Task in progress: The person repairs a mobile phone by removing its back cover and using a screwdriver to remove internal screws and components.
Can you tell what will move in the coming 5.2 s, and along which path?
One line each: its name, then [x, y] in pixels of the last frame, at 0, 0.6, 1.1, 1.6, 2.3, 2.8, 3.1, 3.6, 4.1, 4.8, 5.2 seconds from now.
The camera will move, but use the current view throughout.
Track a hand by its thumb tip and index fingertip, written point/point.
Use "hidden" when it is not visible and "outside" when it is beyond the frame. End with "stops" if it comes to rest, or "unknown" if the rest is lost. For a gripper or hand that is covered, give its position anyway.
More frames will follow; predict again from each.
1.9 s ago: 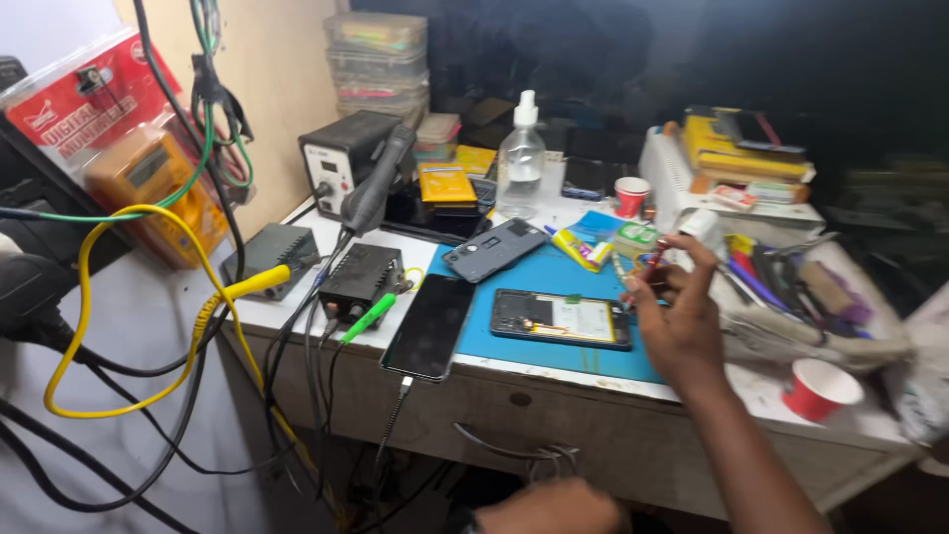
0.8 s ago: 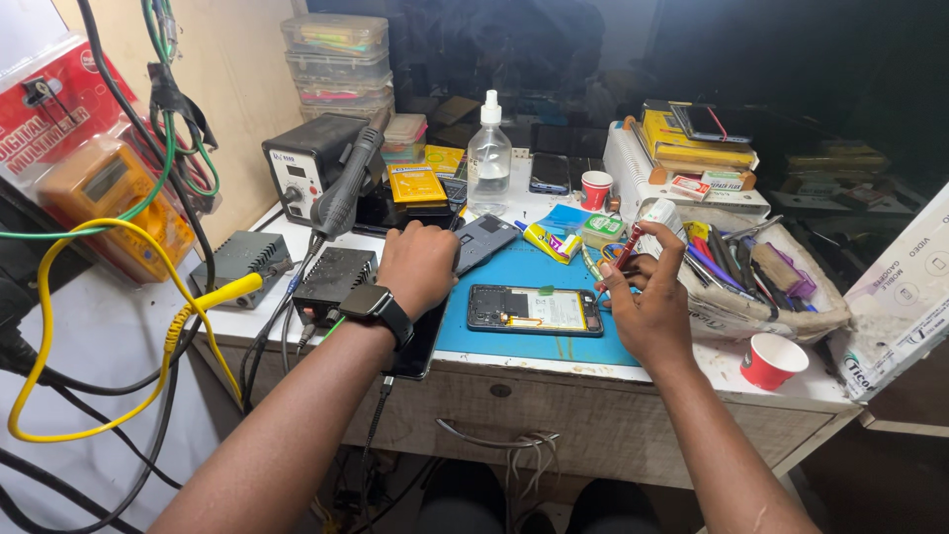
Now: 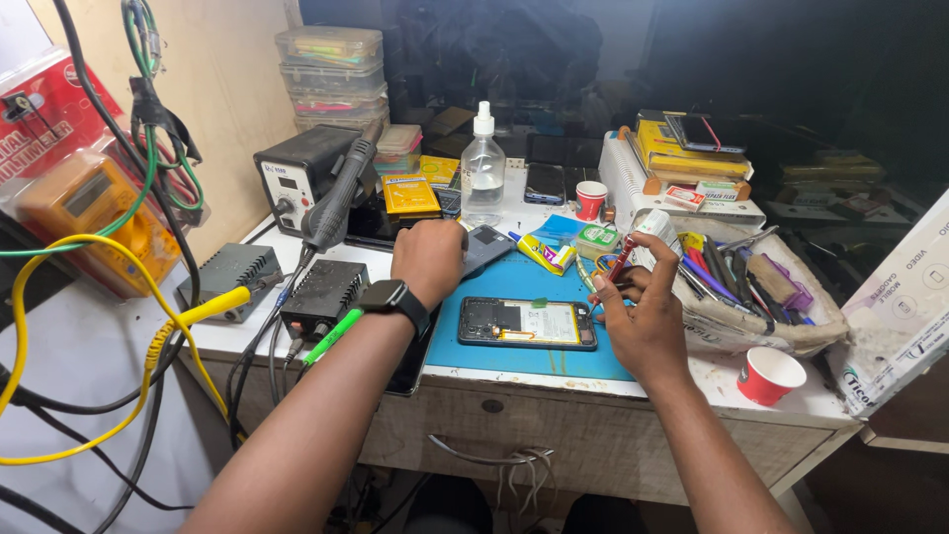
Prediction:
red precision screwdriver: [615, 270] [618, 268] [618, 270] [619, 270] [634, 260] [638, 259] [634, 262] [619, 268] [614, 269] [603, 274] [596, 273]
left hand: [457, 250]/[457, 250] [464, 260]/[461, 252] [458, 239]/[459, 224] [466, 263]/[462, 258] [522, 252]/[513, 243] [584, 320]/[575, 316] [576, 321]/[574, 316] [566, 320]/[569, 317] stops
right hand: [601, 281]/[636, 239] [600, 282]/[637, 240] [599, 285]/[635, 242] [601, 285]/[637, 244] [611, 273]/[654, 238] [616, 271]/[663, 233] [610, 273]/[658, 236] [599, 283]/[641, 241] [595, 284]/[635, 242] [590, 288]/[626, 243] [587, 287]/[615, 239]

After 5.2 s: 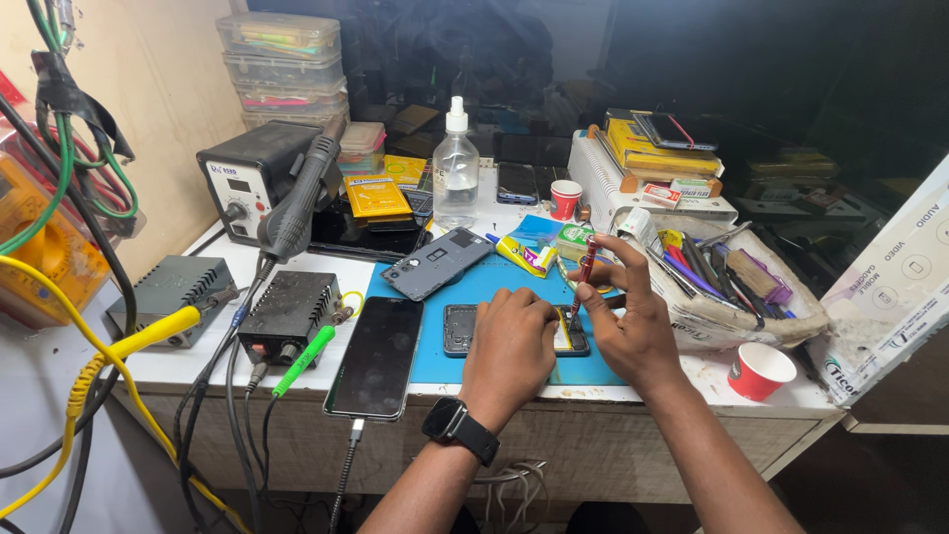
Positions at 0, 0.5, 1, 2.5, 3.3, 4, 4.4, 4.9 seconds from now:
red precision screwdriver: [584, 276] [587, 276] [593, 270] [630, 261] [606, 271] [597, 274] [599, 278] [601, 283]
left hand: [553, 325]/[555, 324] [552, 325]/[555, 324] [552, 325]/[555, 324] [581, 323]/[575, 323] [560, 320]/[562, 317] stops
right hand: [575, 291]/[603, 239] [573, 296]/[608, 240] [583, 292]/[612, 237] [614, 274]/[662, 230] [597, 285]/[631, 236] [581, 289]/[617, 239] [582, 286]/[614, 245] [583, 288]/[618, 250]

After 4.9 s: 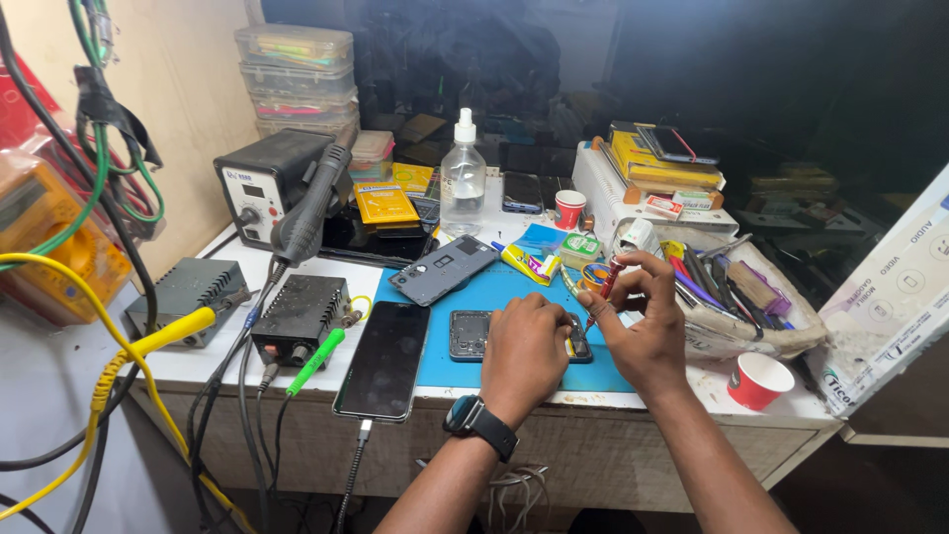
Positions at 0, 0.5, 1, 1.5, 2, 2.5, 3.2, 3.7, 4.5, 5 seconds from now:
red precision screwdriver: [605, 289] [597, 281] [606, 281] [605, 280] [604, 280] [603, 283] [602, 284] [577, 259] [503, 279] [499, 282]
left hand: [566, 329]/[566, 326] [565, 329]/[565, 327] [556, 312]/[549, 309] [462, 278]/[462, 276] [460, 274]/[461, 277] [494, 311]/[486, 309] [484, 331]/[480, 329] [478, 343]/[476, 337] [479, 345]/[479, 354] [479, 345]/[478, 356]
right hand: [588, 294]/[622, 257] [589, 292]/[612, 253] [587, 297]/[621, 254] [586, 294]/[621, 251] [585, 294]/[621, 251] [586, 295]/[619, 253] [586, 294]/[619, 253] [560, 268]/[604, 230] [489, 287]/[518, 247] [485, 293]/[513, 250]

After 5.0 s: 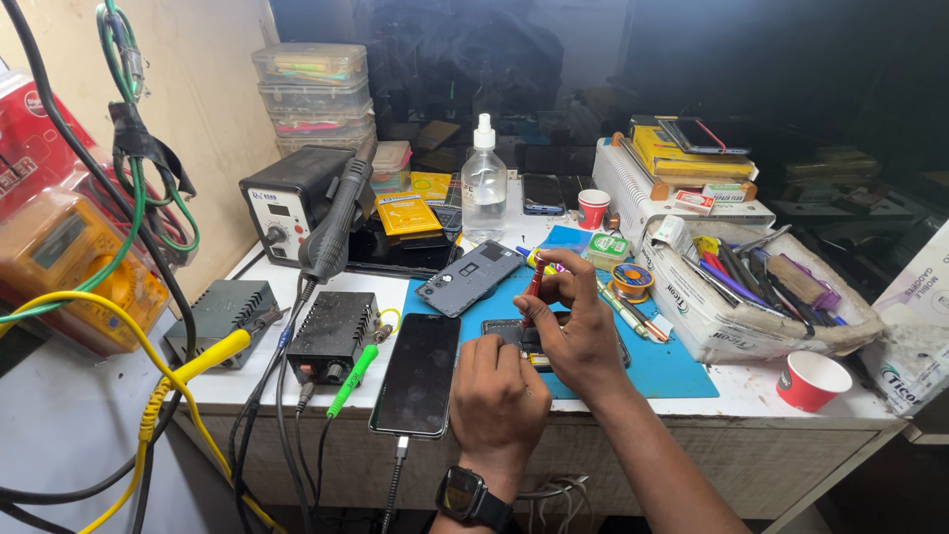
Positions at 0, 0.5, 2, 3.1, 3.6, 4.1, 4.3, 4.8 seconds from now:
red precision screwdriver: [532, 291] [525, 287] [538, 291] [541, 288] [541, 289] [542, 289] [556, 283] [567, 278]
left hand: [515, 357]/[515, 368] [515, 357]/[515, 370] [514, 359]/[514, 355] [486, 268]/[486, 261] [480, 268]/[480, 261] [493, 243]/[478, 226] [512, 278]/[497, 274] [501, 328]/[494, 334]
right hand: [518, 303]/[545, 257] [518, 298]/[535, 254] [533, 293]/[544, 258] [530, 291]/[547, 255] [530, 293]/[546, 255] [533, 290]/[551, 255] [547, 281]/[575, 247] [557, 275]/[587, 242]

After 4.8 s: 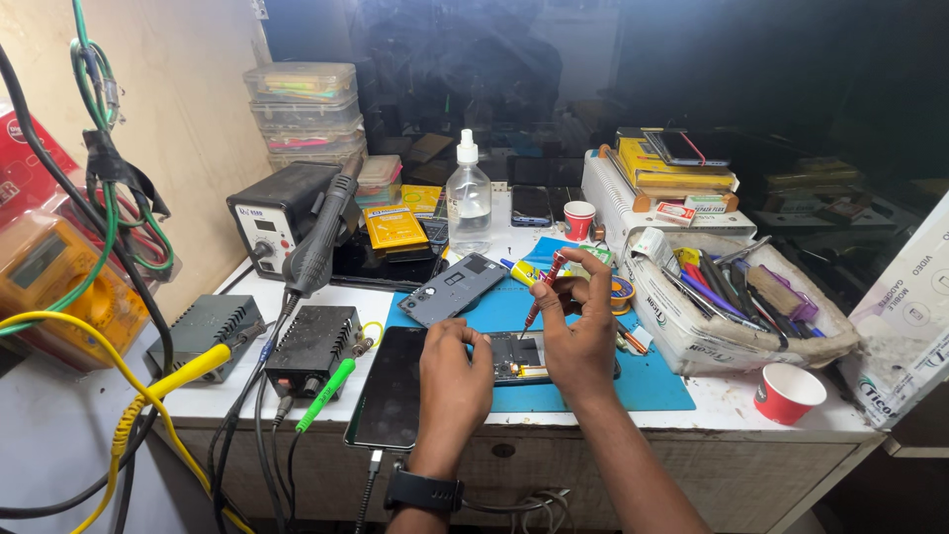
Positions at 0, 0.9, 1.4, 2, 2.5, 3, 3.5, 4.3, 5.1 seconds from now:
red precision screwdriver: [544, 288] [522, 298] [514, 304] [511, 304] [511, 303] [510, 303] [510, 305] [486, 299] [499, 301]
left hand: [483, 337]/[476, 344] [504, 373]/[464, 346] [504, 372]/[478, 350] [503, 371]/[480, 352] [505, 371]/[477, 352] [504, 372]/[476, 352] [503, 372]/[475, 352] [501, 375]/[465, 337] [512, 385]/[465, 330]
right hand: [535, 285]/[564, 253] [516, 296]/[547, 269] [509, 299]/[538, 269] [510, 298]/[537, 268] [509, 299]/[538, 268] [509, 299]/[538, 270] [509, 299]/[536, 270] [477, 328]/[496, 262] [484, 323]/[502, 266]

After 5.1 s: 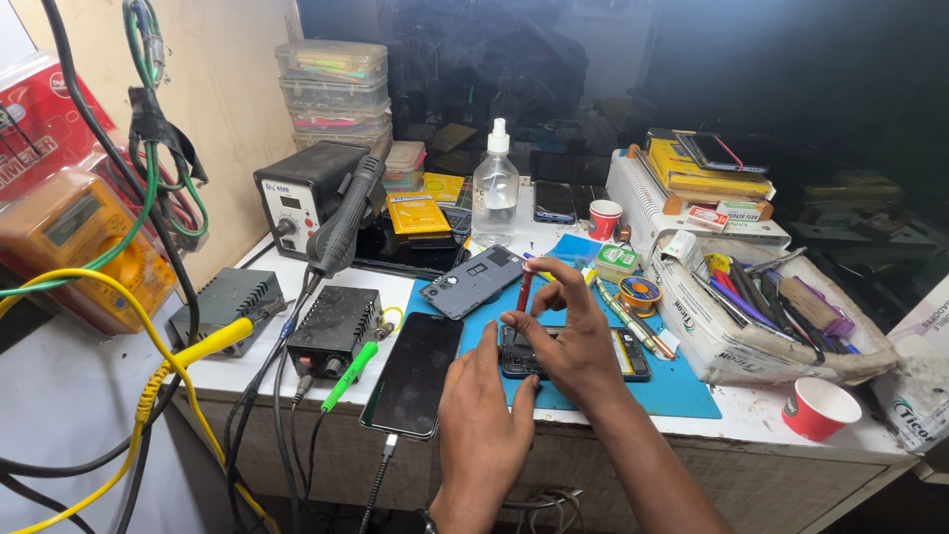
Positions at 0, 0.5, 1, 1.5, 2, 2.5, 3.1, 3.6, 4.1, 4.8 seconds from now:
red precision screwdriver: [523, 297] [515, 291] [520, 293] [549, 281] [548, 282] [548, 280] [554, 280] [562, 277] [564, 280] [536, 301]
left hand: [533, 383]/[488, 324] [528, 380]/[486, 331] [484, 300]/[483, 286] [464, 285]/[467, 280] [469, 286]/[464, 275] [477, 288]/[471, 276] [501, 260]/[481, 261] [516, 365]/[514, 363] [521, 370]/[517, 365] [506, 366]/[505, 353]
right hand: [506, 318]/[529, 261] [509, 314]/[526, 256] [515, 317]/[535, 259] [532, 296]/[576, 249] [532, 296]/[576, 246] [532, 296]/[578, 246] [538, 293]/[584, 245] [544, 288]/[593, 244] [545, 290]/[592, 245] [526, 318]/[550, 261]

